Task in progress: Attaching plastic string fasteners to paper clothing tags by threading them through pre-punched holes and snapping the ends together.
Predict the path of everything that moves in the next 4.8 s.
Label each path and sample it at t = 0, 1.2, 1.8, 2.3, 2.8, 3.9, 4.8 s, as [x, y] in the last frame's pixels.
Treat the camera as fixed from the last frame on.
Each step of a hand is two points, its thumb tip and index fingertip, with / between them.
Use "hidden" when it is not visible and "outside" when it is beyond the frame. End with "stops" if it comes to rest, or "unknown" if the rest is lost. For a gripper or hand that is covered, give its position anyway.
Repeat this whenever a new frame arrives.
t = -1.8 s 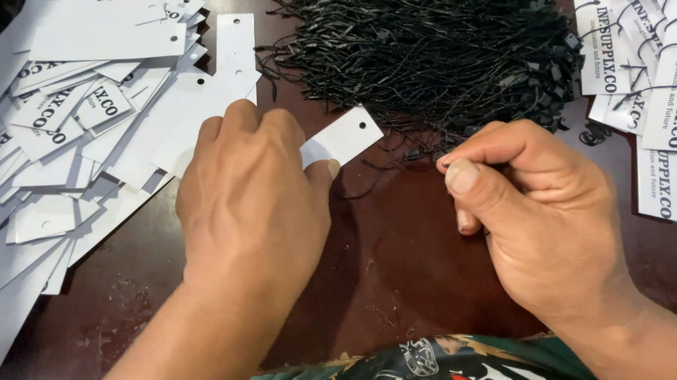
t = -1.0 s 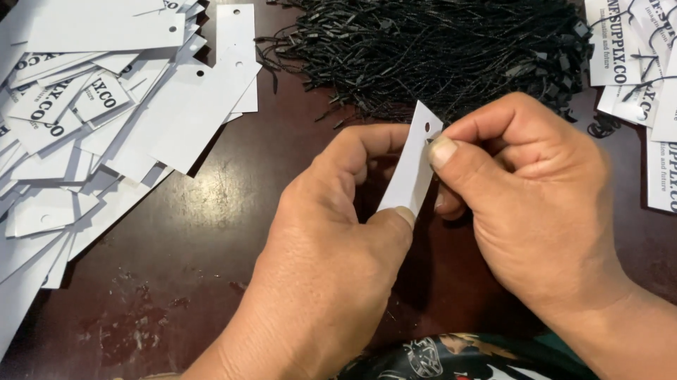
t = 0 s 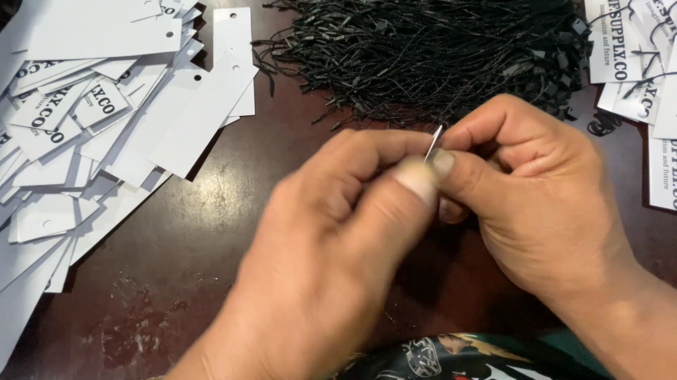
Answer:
white printed paper tag: [429, 156] [451, 234] [511, 209] [550, 216] [558, 215] [523, 195] [614, 233]
black string fastener: hidden [452, 154] [457, 145] [461, 137] [462, 167] [459, 193] [563, 134]
left hand: [425, 171]/[444, 164] [424, 91]/[415, 147] [195, 46]/[211, 86] [391, 133]/[379, 174] [417, 149]/[402, 181] [380, 142]/[394, 163] [440, 167]/[472, 200]
right hand: [429, 154]/[448, 154] [416, 191]/[440, 130] [485, 135]/[509, 103] [531, 151]/[470, 125] [504, 152]/[468, 121] [516, 89]/[474, 80] [572, 96]/[631, 74]

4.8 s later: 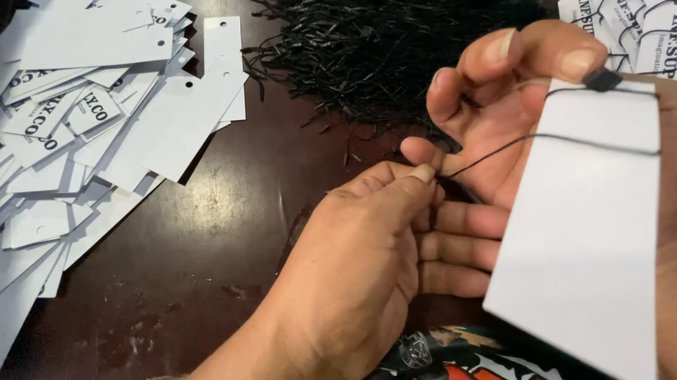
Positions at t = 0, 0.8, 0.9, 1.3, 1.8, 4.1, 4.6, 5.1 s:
white printed paper tag: [587, 227] [482, 263] [479, 259] [395, 145] [410, 148] hidden [673, 73] [673, 73]
black string fastener: [540, 135] [482, 201] [482, 196] [384, 71] [397, 94] hidden hidden hidden
right hand: [545, 100]/[596, 79] [529, 108]/[576, 131] [516, 125]/[561, 134] [496, 75]/[494, 60] [432, 174]/[427, 136] unknown

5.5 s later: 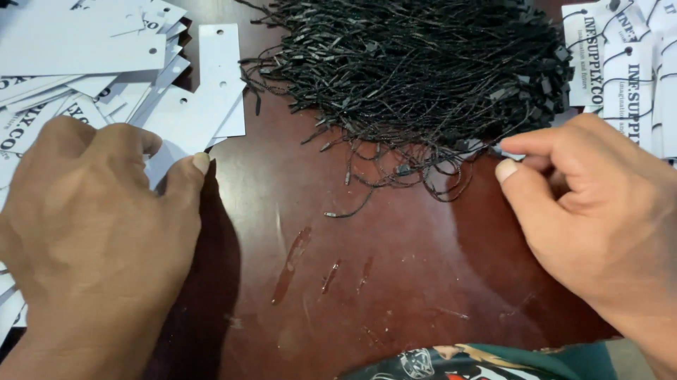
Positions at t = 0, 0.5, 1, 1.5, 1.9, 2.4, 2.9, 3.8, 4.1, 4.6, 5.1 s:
white printed paper tag: [83, 55] [83, 55] [83, 55] [83, 55] [83, 55] [83, 55] [83, 55] [63, 30] [148, 78] [401, 224] [413, 248]
black string fastener: [465, 179] [469, 184] [470, 185] [551, 184] [545, 172] [394, 171] [363, 184] [350, 209] [375, 185] [396, 167] [413, 188]
left hand: [192, 158]/[143, 155] [183, 159]/[149, 148] [225, 152]/[163, 113] [526, 195]/[533, 194] [442, 143]/[438, 154] [359, 144]/[350, 151] [348, 175]/[350, 182] [157, 79]/[147, 87] [90, 89]/[72, 93] [371, 160]/[389, 193] [401, 190]/[417, 176]
right hand: [516, 155]/[504, 149] [514, 160]/[499, 148] [517, 155]/[528, 164] [551, 197]/[566, 177] [637, 195]/[644, 177] [592, 201]/[601, 150] [367, 197]/[345, 172] [360, 210]/[360, 216] [386, 186]/[385, 184] [403, 181]/[403, 192] [416, 184]/[418, 195]

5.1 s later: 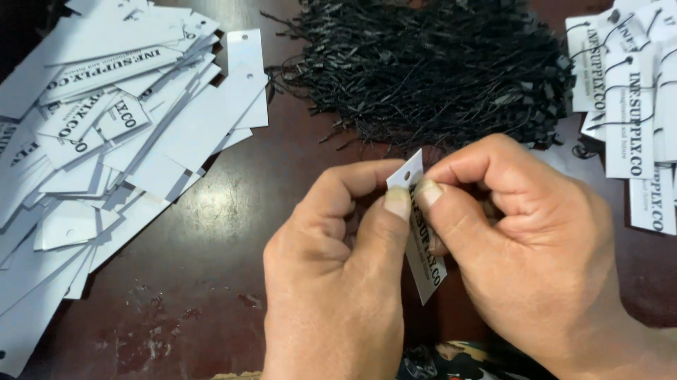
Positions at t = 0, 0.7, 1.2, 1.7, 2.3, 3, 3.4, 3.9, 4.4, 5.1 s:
white printed paper tag: [421, 227] [441, 243] [445, 274] [568, 280] [529, 277] [456, 268] [464, 250] [547, 220] [521, 223] [597, 209]
black string fastener: [421, 182] hidden hidden hidden hidden [385, 184] [377, 179] [392, 206] [430, 209] [485, 205]
left hand: [410, 179]/[425, 169] [415, 206]/[429, 185] [435, 204]/[440, 206] [495, 216]/[485, 219] [478, 215]/[466, 218] [264, 117]/[273, 129] [258, 160]/[244, 181] [272, 196]/[261, 222] [326, 199]/[330, 223] [350, 207]/[353, 225]
right hand: [424, 177]/[426, 187] [437, 192]/[440, 195] [449, 205]/[461, 218] [514, 205]/[501, 224] [493, 205]/[476, 222] [455, 227]/[452, 225] [495, 193]/[477, 168] [541, 185]/[541, 141] [537, 183]/[493, 156] [571, 180]/[558, 174]

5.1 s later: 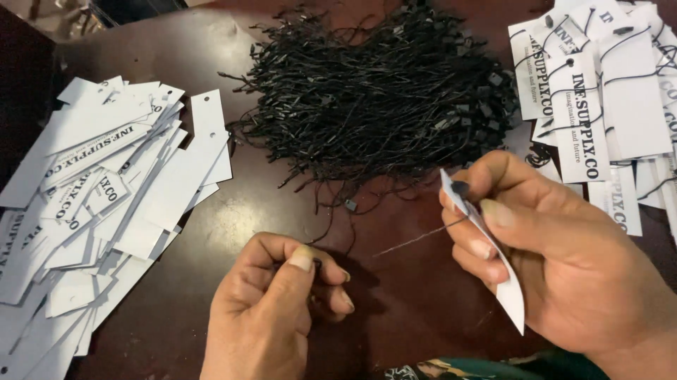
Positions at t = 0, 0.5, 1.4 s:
white printed paper tag: [490, 248] [435, 254] [422, 257]
black string fastener: [418, 239] [387, 250] [390, 238]
left hand: [303, 251]/[308, 267] [305, 249]/[324, 265] [325, 252]/[329, 270]
right hand: [487, 211]/[478, 205] [424, 234]/[399, 248] [407, 243]/[358, 253]

